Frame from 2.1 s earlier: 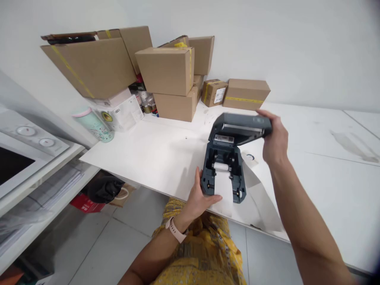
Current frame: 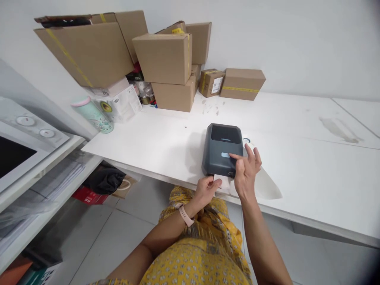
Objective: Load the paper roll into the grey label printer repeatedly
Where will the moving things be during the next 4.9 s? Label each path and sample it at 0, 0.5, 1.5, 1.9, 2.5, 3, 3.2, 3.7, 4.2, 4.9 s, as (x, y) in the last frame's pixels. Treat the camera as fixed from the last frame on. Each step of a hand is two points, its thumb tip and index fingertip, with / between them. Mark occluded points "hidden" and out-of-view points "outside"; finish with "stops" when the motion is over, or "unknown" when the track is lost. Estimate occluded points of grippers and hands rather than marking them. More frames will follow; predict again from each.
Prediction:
grey label printer: (224, 150) (224, 150) (224, 147) (226, 141) (225, 135) stops
small white paper roll: (221, 151) (221, 151) (221, 151) (221, 151) (221, 151) (221, 149) (220, 149) (294, 134) (267, 160) (265, 157)
left hand: (220, 180)/(218, 189) (194, 165)/(196, 169) (201, 150)/(198, 139) (208, 120)/(210, 108) (218, 144)/(205, 127) (212, 147)/(204, 129) (208, 147)/(204, 128) stops
right hand: (238, 161)/(228, 155) (230, 158)/(222, 157) (260, 155)/(266, 138) (280, 112)/(275, 92) (264, 60)/(246, 74) (226, 140)/(221, 140) (222, 150)/(215, 148) (282, 142)/(280, 127) (261, 160)/(268, 154) (244, 149)/(240, 135)

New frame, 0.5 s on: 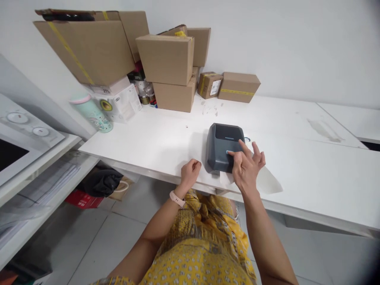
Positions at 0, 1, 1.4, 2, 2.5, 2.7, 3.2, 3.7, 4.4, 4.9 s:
grey label printer: (226, 147) (228, 145) (231, 139) (227, 134) stops
small white paper roll: (224, 149) (224, 149) (224, 149) (224, 149) (224, 148) (222, 147) (296, 131) (267, 157) stops
left hand: (199, 163)/(201, 167) (209, 148)/(204, 137) (216, 119)/(217, 107) (222, 142)/(209, 126) (216, 145)/(208, 128) (212, 146)/(207, 127) stops
right hand: (237, 155)/(227, 154) (265, 150)/(269, 135) (285, 111)/(278, 94) (268, 64)/(249, 76) (230, 139)/(224, 139) (225, 148)/(218, 147) (285, 139)/(281, 126) (261, 157)/(267, 152) (245, 147)/(241, 134) (242, 139)/(232, 118)

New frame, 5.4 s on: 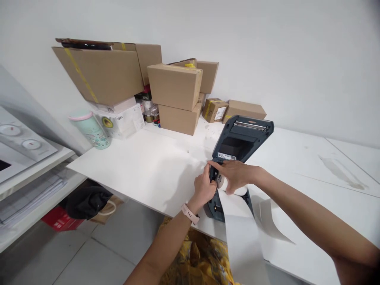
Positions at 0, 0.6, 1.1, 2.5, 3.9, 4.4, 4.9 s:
grey label printer: (230, 165) (231, 168) (232, 169) (236, 185) (233, 174) (233, 189) (232, 187)
large white paper roll: (233, 185) (227, 179) stops
left hand: (211, 182)/(209, 163) (211, 181)/(215, 165) (211, 181)/(215, 166) (228, 217)/(201, 184) unknown
right hand: (229, 194)/(209, 161) (228, 189)/(218, 177) (220, 211)/(220, 192) (261, 209)/(256, 191) (222, 188)/(220, 173) (246, 215)/(241, 199) (242, 205)/(235, 202)

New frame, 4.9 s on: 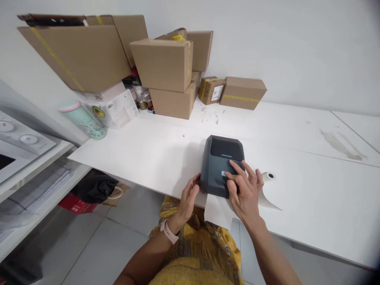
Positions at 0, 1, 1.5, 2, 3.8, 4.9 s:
grey label printer: (223, 165) (224, 167) (228, 167) (225, 152) stops
small white paper roll: (269, 177) (269, 177) (269, 177) hidden hidden (287, 187)
large white paper roll: (222, 160) (222, 160) (222, 160) (222, 160) (253, 161) (247, 163)
left hand: (198, 185)/(201, 174) (204, 190)/(199, 171) (197, 181)/(201, 164) (210, 162)/(206, 149) stops
right hand: (231, 180)/(225, 179) (248, 197)/(250, 182) unknown

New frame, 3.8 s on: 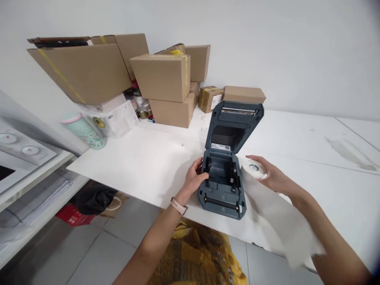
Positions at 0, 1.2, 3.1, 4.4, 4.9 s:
small white paper roll: hidden (292, 206) (227, 175) (217, 178) (217, 179)
right hand: (251, 176)/(247, 158) (290, 221)/(265, 197) (219, 179)/(214, 175) (214, 209)/(211, 193) (215, 213)/(207, 198)

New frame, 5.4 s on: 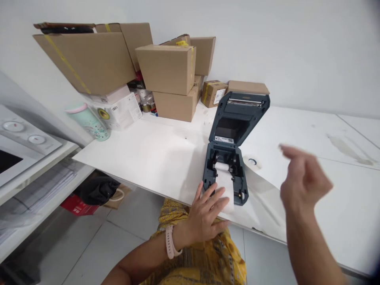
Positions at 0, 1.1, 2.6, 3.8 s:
grey label printer: (227, 152) (229, 167) (228, 166) (229, 157)
left hand: (232, 223)/(230, 199) (220, 202)/(223, 187) (224, 200)/(220, 216) (217, 171)/(206, 153)
right hand: (294, 158)/(281, 147) (244, 210)/(231, 185) (240, 187)/(228, 177) (286, 118)/(284, 95)

